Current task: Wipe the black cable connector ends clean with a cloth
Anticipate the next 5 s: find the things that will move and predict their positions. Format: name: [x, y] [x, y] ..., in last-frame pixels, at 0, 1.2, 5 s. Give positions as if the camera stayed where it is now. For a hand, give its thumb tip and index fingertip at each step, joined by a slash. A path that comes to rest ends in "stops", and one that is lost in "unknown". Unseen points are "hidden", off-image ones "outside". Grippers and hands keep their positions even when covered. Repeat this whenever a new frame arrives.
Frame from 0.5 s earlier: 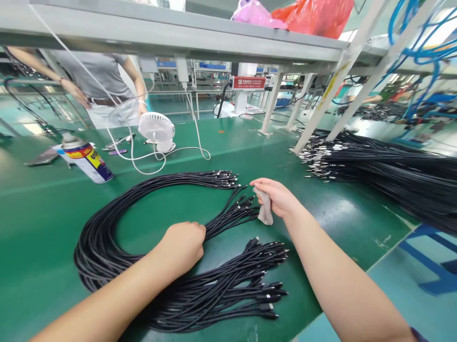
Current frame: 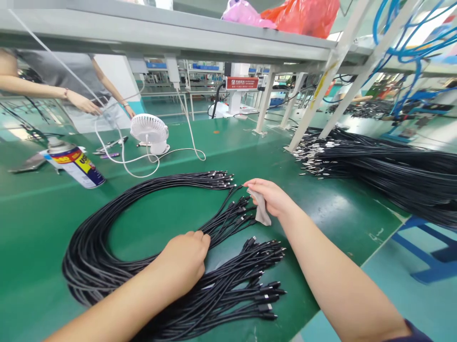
grey wiping cloth: [261, 207] [264, 201] [241, 210]
bunch of black connector cables: [210, 235] [214, 235] [219, 216]
left hand: [197, 258]/[205, 253] [208, 246]/[210, 253] unknown
right hand: [246, 186]/[245, 186] [254, 178]/[251, 178] [233, 196]/[233, 198]

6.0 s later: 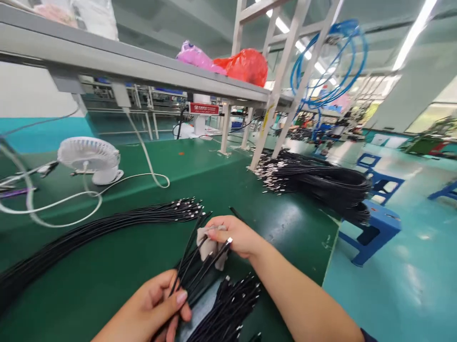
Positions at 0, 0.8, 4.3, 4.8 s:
grey wiping cloth: [210, 248] [218, 244] [221, 242] [222, 242]
right hand: [201, 239]/[203, 242] [212, 232]/[211, 237] [209, 217]/[209, 224] [210, 218]/[213, 221]

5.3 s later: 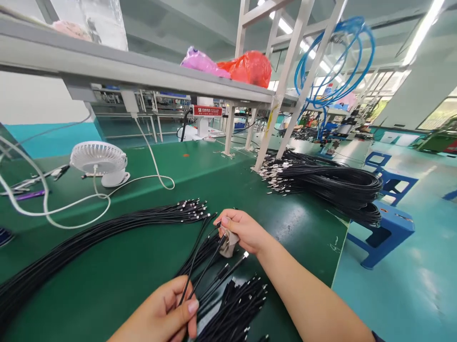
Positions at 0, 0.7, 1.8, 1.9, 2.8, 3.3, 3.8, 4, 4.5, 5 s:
grey wiping cloth: [228, 243] [228, 243] [228, 246] [229, 248] [232, 243] [224, 236] [228, 250] [223, 264] [225, 271] [205, 269]
bunch of black connector cables: [194, 290] [201, 294] [198, 293] [198, 295] [200, 301] [199, 290] [193, 277] [194, 279] [196, 285] [189, 279]
left hand: [206, 296]/[192, 313] [215, 305]/[192, 320] [210, 296]/[192, 320] [213, 298]/[195, 323] [214, 306]/[195, 328] [211, 296]/[196, 323] [203, 277]/[193, 298] [203, 281]/[193, 301] [204, 287]/[194, 305] [203, 280]/[193, 302]
right hand: [220, 219]/[217, 227] [216, 239]/[222, 241] [212, 241]/[218, 238] [213, 244]/[218, 239] [218, 225]/[217, 232] [222, 221]/[220, 231] [216, 226]/[218, 236] [214, 257]/[210, 260] [220, 266]/[213, 254] [222, 268]/[220, 265]

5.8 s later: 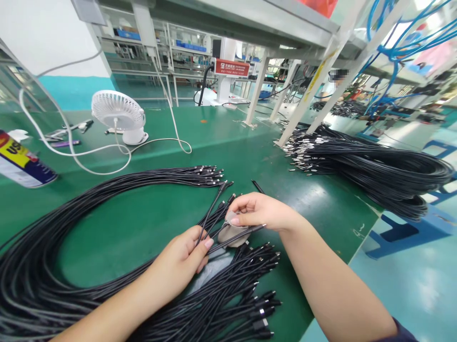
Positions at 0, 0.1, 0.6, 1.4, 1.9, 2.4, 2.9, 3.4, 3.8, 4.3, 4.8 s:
grey wiping cloth: [234, 234] [235, 236] [232, 242] [232, 237] [232, 238] [233, 238] [236, 242] [236, 238] [233, 239] [235, 241] [236, 244]
bunch of black connector cables: [208, 237] [209, 237] [211, 243] [213, 248] [213, 250] stops
left hand: [219, 236]/[207, 252] [219, 238]/[208, 253] [223, 245]/[211, 257] [228, 251]/[209, 273] [228, 256]/[210, 272] [226, 251]/[209, 276] [226, 257]/[211, 279] [227, 257]/[212, 276] stops
right hand: [231, 224]/[230, 220] [231, 227]/[231, 224] [224, 230]/[224, 231] [223, 238]/[228, 234] [228, 229]/[220, 232] [229, 228]/[224, 230] [226, 237]/[230, 237] [236, 245]/[229, 237] [230, 234]/[224, 236] [231, 236]/[224, 238] [232, 238]/[235, 238]

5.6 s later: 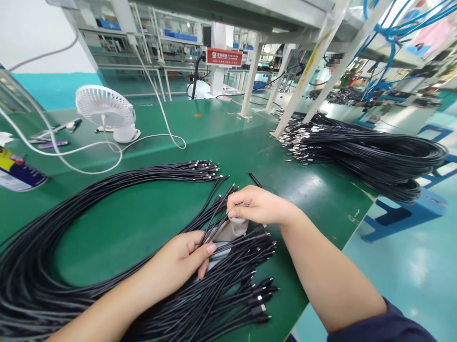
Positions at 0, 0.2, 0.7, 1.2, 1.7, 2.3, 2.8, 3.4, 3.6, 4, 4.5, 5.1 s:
grey wiping cloth: [232, 228] [234, 226] [245, 225] [246, 230] [255, 197] [240, 211] [241, 217] [242, 217] [242, 215] [240, 214] [241, 207] [238, 211]
bunch of black connector cables: [208, 240] [209, 241] [209, 241] [207, 245] [205, 233] [205, 233] [206, 235] [207, 236] [206, 236] [206, 234] stops
left hand: [223, 242]/[207, 266] [223, 245]/[207, 267] [222, 245]/[206, 266] [221, 245]/[204, 264] [216, 235]/[201, 254] [218, 234]/[203, 251] [223, 238]/[206, 256] [223, 241]/[206, 259] [224, 240]/[205, 258] [221, 239]/[206, 259] [217, 234]/[204, 252] [214, 234]/[205, 251]
right hand: [228, 216]/[235, 222] [230, 215]/[241, 221] [232, 223]/[256, 225] [235, 227]/[255, 228] [253, 181]/[261, 192] [228, 196]/[234, 204] [232, 211]/[227, 211] [237, 211]/[229, 213] [237, 209]/[230, 209] [232, 213]/[226, 211] [240, 201]/[232, 198] [229, 220]/[226, 211]

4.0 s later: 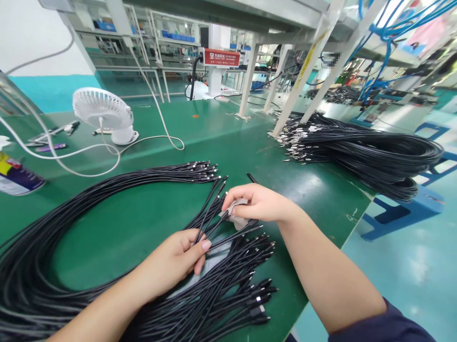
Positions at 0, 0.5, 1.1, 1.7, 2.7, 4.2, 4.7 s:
grey wiping cloth: [238, 216] [238, 208] [236, 212] [236, 202] [233, 216] [223, 215] [229, 213]
bunch of black connector cables: [204, 236] [203, 235] [202, 234] [201, 227] [200, 225] [198, 229] [208, 215]
left hand: [219, 241]/[204, 262] [215, 236]/[202, 255] [212, 236]/[203, 253] [209, 228]/[199, 247] [206, 224]/[202, 241] unknown
right hand: [230, 215]/[224, 212] [238, 202]/[230, 200] [227, 221]/[224, 213] [236, 197]/[231, 201] [227, 213]/[228, 212] [219, 216]/[222, 206] [224, 210]/[222, 204]

